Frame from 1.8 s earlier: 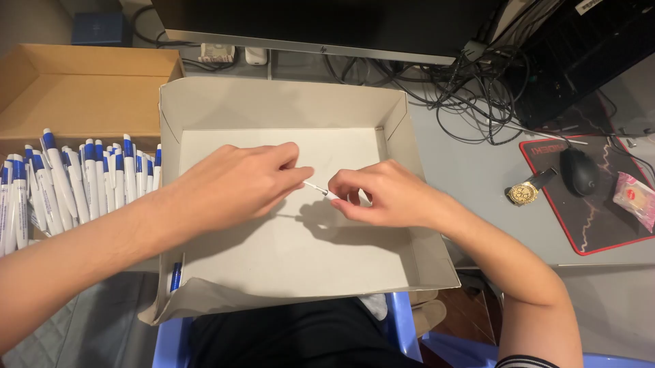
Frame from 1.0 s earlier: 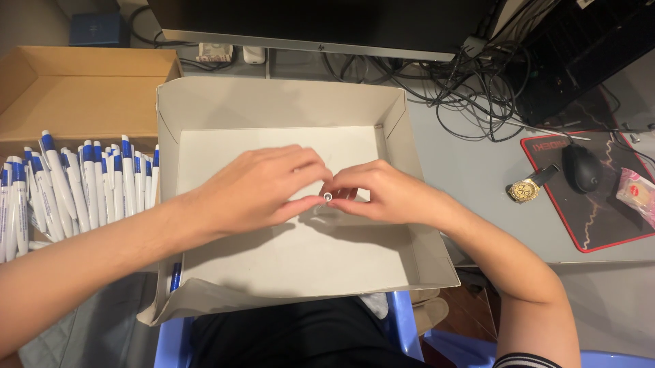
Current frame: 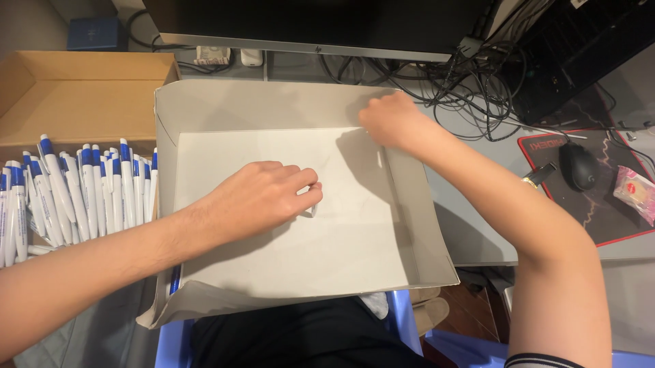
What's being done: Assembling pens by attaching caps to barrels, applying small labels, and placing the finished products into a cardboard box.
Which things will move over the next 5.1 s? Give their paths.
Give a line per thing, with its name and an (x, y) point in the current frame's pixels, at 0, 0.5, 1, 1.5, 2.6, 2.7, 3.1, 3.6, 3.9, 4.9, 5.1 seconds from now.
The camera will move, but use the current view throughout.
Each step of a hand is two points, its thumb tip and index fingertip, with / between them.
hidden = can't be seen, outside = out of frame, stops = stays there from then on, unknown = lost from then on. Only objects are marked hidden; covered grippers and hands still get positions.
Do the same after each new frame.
white pen barrel: (310, 204) (313, 203) (306, 173) (305, 171) (317, 170) (319, 171) (306, 192) (330, 164) (357, 172) (363, 188) (362, 188)
left hand: (300, 188)/(302, 197) (315, 202)/(313, 200) (304, 182)/(305, 173) (301, 178)/(304, 173) (313, 176)/(321, 165) (316, 178)/(324, 167) (320, 173)/(304, 148) (321, 169)/(294, 139) (228, 273)/(210, 258) (297, 295)/(361, 281) (313, 295)/(365, 287)
right hand: (377, 127)/(378, 130) (377, 125)/(377, 130) (356, 134)/(359, 129) (364, 139)/(366, 138) (338, 166)/(324, 165) (338, 165)/(325, 167) (326, 174)/(313, 148) (332, 179)/(315, 149) (354, 182)/(335, 161) (366, 193)/(338, 175) (364, 192)/(336, 176)

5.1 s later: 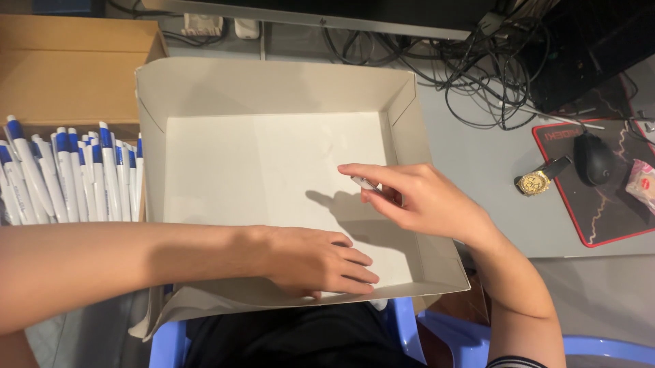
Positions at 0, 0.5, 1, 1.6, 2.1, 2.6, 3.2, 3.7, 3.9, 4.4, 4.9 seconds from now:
white pen barrel: (370, 186) (368, 186) (367, 187) (370, 190) (371, 199) (378, 194) (368, 200) (365, 208) (367, 213) (362, 217) (345, 214)
blue pen cap with white clicker: hidden hidden hidden (280, 182) (285, 176) (292, 182) (309, 200) (309, 211) (313, 217) (307, 223) (278, 221)
left hand: (312, 293)/(367, 288) (193, 288)/(190, 279) (187, 273)/(176, 278) (282, 197)/(297, 180) (292, 190)/(304, 156) (295, 192)/(288, 171) (310, 207)/(299, 195) (313, 222)/(298, 212) (315, 227)/(302, 217) (323, 233)/(316, 213) (292, 230)/(312, 213)
right hand: (371, 190)/(342, 172) (364, 189)/(337, 173) (363, 189)/(338, 177) (365, 191)/(338, 173) (354, 205)/(340, 179) (358, 195)/(353, 188) (345, 207)/(338, 197) (339, 218)/(338, 198) (340, 225)/(344, 208) (338, 229)/(345, 208) (368, 225)/(361, 205)

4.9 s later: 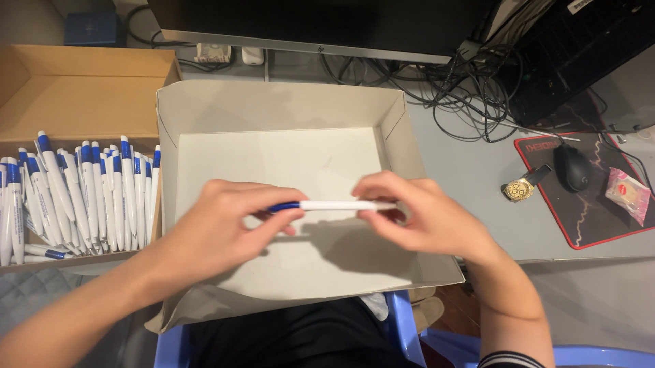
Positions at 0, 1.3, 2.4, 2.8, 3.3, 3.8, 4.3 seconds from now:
white pen barrel: (343, 205) (328, 226) (334, 224) (328, 225) stops
blue pen cap with white clicker: (285, 206) hidden hidden (283, 233) stops
left hand: (296, 219)/(314, 205) (296, 234)/(304, 233) (295, 233)/(311, 227) (294, 239)/(302, 228) (293, 231)/(299, 233) (297, 235)/(305, 232) (294, 240)/(300, 229)
right hand: (364, 216)/(357, 198) (365, 220)/(371, 241) (369, 221)/(355, 224) (367, 221)/(364, 237) (369, 229)/(360, 217) (371, 227)/(360, 225) (370, 223)/(363, 233)

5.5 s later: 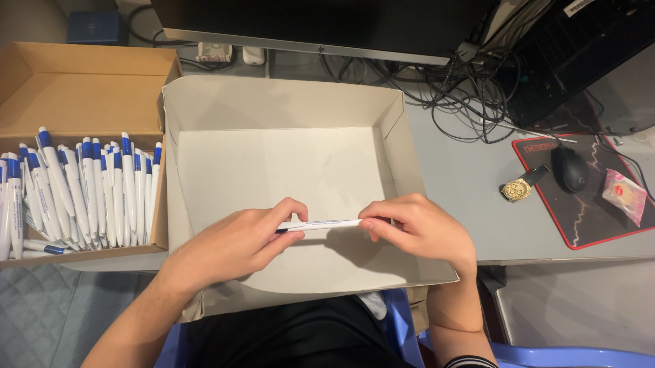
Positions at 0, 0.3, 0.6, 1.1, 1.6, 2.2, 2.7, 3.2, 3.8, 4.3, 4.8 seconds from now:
left hand: (292, 236)/(299, 226) (293, 234)/(299, 228) (293, 228)/(298, 232) (296, 243)/(301, 230) (295, 231)/(300, 235) (299, 242)/(302, 234) (298, 232)/(297, 241) (299, 234)/(304, 240) (302, 240)/(302, 238) (301, 239)/(316, 220) (297, 238)/(316, 222)
right hand: (368, 219)/(364, 233) (367, 225)/(357, 221) (368, 225)/(357, 221) (364, 221)/(361, 235) (365, 227)/(357, 226) (363, 223)/(364, 239) (363, 232)/(362, 230) (364, 227)/(360, 237) (366, 225)/(373, 243) (363, 228)/(361, 232) (364, 227)/(370, 238)

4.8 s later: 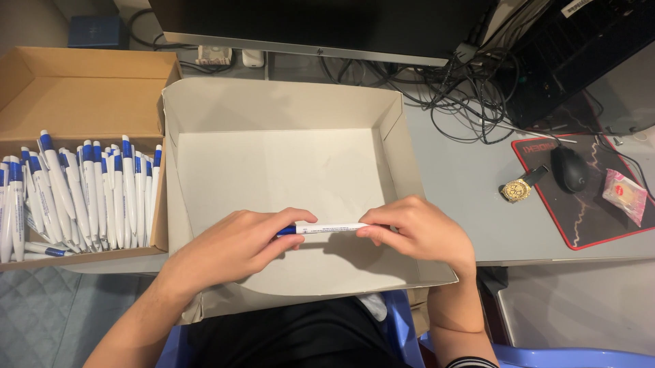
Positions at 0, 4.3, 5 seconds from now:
white pen barrel: (334, 228) hidden (335, 212)
right hand: (362, 228)/(369, 239) (325, 246)/(315, 241) (365, 200)/(368, 218)

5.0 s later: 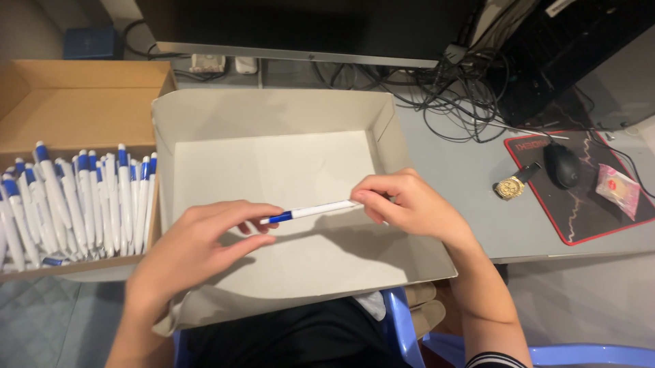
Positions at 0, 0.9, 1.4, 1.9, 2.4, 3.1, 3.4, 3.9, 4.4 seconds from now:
white pen barrel: (325, 209) (325, 219) stops
blue pen cap with white clicker: (278, 218) (283, 231) (280, 227) (282, 232) (280, 227) stops
left hand: (270, 247)/(283, 216) (275, 243)/(288, 222) (272, 237)/(288, 227) (271, 242)/(290, 228) (277, 243)/(294, 218) (272, 237)/(284, 230) (271, 235)/(285, 234) (276, 245)/(288, 215) (271, 236)/(282, 225)
right hand: (355, 196)/(359, 213) (361, 208)/(367, 232) (358, 207)/(377, 235) (358, 209)/(377, 232) (358, 206)/(380, 230) (357, 209)/(362, 228) (359, 215)/(350, 221) (361, 212)/(352, 222) (361, 210)/(355, 224)

